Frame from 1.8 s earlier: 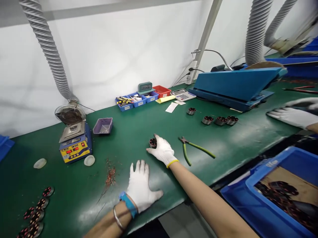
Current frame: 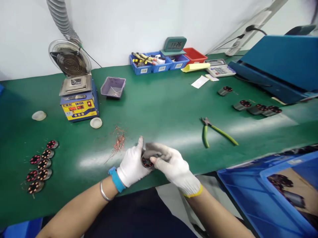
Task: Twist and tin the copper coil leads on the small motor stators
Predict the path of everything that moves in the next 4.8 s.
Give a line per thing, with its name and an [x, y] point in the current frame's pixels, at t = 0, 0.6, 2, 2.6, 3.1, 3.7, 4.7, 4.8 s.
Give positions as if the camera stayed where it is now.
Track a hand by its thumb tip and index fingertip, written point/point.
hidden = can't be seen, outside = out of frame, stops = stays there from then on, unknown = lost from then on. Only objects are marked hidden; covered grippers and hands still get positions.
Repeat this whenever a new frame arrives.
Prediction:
small motor stator with copper coils: [147, 159] [146, 162] [144, 160] [139, 157] [144, 162] [144, 164] stops
left hand: [152, 164]/[142, 137] [137, 154]/[138, 152] [147, 164]/[144, 147] [140, 162]/[145, 145] [147, 167]/[151, 156] [149, 168]/[149, 162] [149, 163]/[150, 164] [147, 168]/[151, 156]
right hand: [153, 157]/[148, 144] [146, 167]/[145, 154] [155, 163]/[152, 160] [153, 160]/[148, 155] [164, 181]/[159, 179] [154, 162]/[153, 167] [151, 174]/[152, 175] [152, 179]/[150, 174]

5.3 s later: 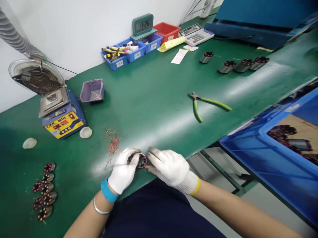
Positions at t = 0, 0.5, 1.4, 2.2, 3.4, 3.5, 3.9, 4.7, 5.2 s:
small motor stator with copper coils: [141, 161] [141, 159] [144, 164] [141, 175] [139, 158] [137, 158] [137, 158] [146, 160] [133, 155]
left hand: [138, 155]/[141, 154] [136, 154]/[140, 152] [143, 177]/[146, 166] [137, 166]/[140, 158] [137, 165]/[132, 138] [137, 168]/[126, 136] [143, 166]/[124, 136] [148, 164]/[140, 139] [138, 156]/[138, 148]
right hand: [146, 164]/[148, 155] [149, 162]/[147, 156] [153, 166]/[160, 167] [151, 170]/[159, 175] [158, 170]/[156, 168] [159, 165]/[154, 155] [150, 157]/[138, 148] [150, 144]/[146, 134] [146, 148]/[136, 140]

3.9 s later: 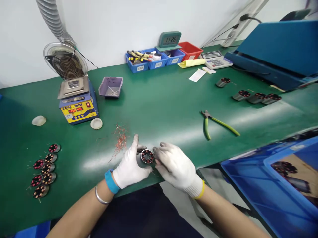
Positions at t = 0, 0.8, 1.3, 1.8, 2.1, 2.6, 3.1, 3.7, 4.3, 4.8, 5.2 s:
small motor stator with copper coils: [146, 158] [153, 162] [143, 155] [143, 153] [147, 153] [143, 151] [143, 153] [143, 153] [143, 154] [150, 157] [152, 164]
left hand: [149, 167]/[137, 134] [155, 166]/[150, 141] [145, 156]/[147, 149] [145, 152]/[147, 149] [144, 151]/[144, 153] [143, 151]/[140, 141] [146, 159]/[144, 151] [146, 159]/[144, 152] [147, 163]/[145, 153] [149, 170]/[150, 154] [150, 159]/[150, 164]
right hand: [159, 160]/[151, 148] [161, 148]/[157, 137] [159, 150]/[150, 140] [157, 147]/[151, 138] [159, 147]/[152, 139] [159, 150]/[155, 148] [145, 138]/[146, 141] [156, 163]/[151, 159] [155, 156]/[153, 159] [161, 163]/[165, 168] [165, 166]/[170, 171]

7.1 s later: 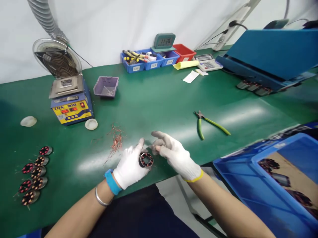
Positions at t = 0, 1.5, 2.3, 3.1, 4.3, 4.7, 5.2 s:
small motor stator with copper coils: [146, 160] [144, 161] [146, 162] [150, 175] [145, 167] [145, 171] [150, 172]
right hand: [154, 147]/[151, 134] [162, 174]/[156, 173] [158, 161]/[157, 163] [159, 167]/[164, 173] [154, 163]/[154, 165] [160, 173]/[152, 172] [166, 171]/[163, 166]

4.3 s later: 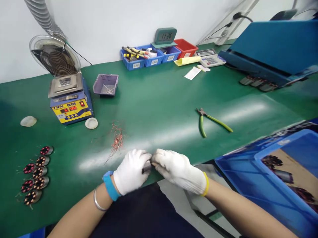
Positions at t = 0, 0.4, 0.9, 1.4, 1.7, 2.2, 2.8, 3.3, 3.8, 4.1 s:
small motor stator with copper coils: [147, 166] [147, 169] [152, 170] [147, 167] [146, 165] [147, 166] [146, 161] [153, 154] [152, 159] [151, 163]
left hand: [147, 169]/[152, 161] [149, 178]/[151, 161] [150, 174]/[154, 168] [151, 171]/[147, 164] [150, 166]/[144, 162] [151, 168]/[144, 163] [150, 166]/[146, 154] [141, 159]/[148, 147] [152, 162]/[155, 154] [152, 163]/[151, 159]
right hand: [156, 162]/[156, 164] [162, 173]/[154, 171] [169, 170]/[165, 165] [171, 159]/[168, 160] [155, 161]/[161, 169] [167, 160]/[163, 167] [171, 153]/[171, 155] [155, 176]/[159, 154] [180, 158]/[176, 164] [169, 158]/[164, 161]

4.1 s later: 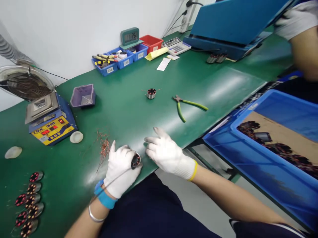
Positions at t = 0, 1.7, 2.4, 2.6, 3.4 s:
small motor stator with copper coils: [136, 161] [128, 158] [128, 158] [128, 158] [118, 171]
green-handled cutting pliers: [185, 106] [154, 174] [156, 173] [150, 169] [155, 139]
left hand: [138, 160]/[136, 157] [128, 154]/[130, 158] [128, 155]/[130, 159] [128, 156]/[130, 160] [115, 165]/[111, 149]
right hand: [152, 151]/[149, 155] [152, 184]/[148, 177] [154, 182]/[154, 178] [150, 179]/[146, 174] [156, 146]/[156, 137]

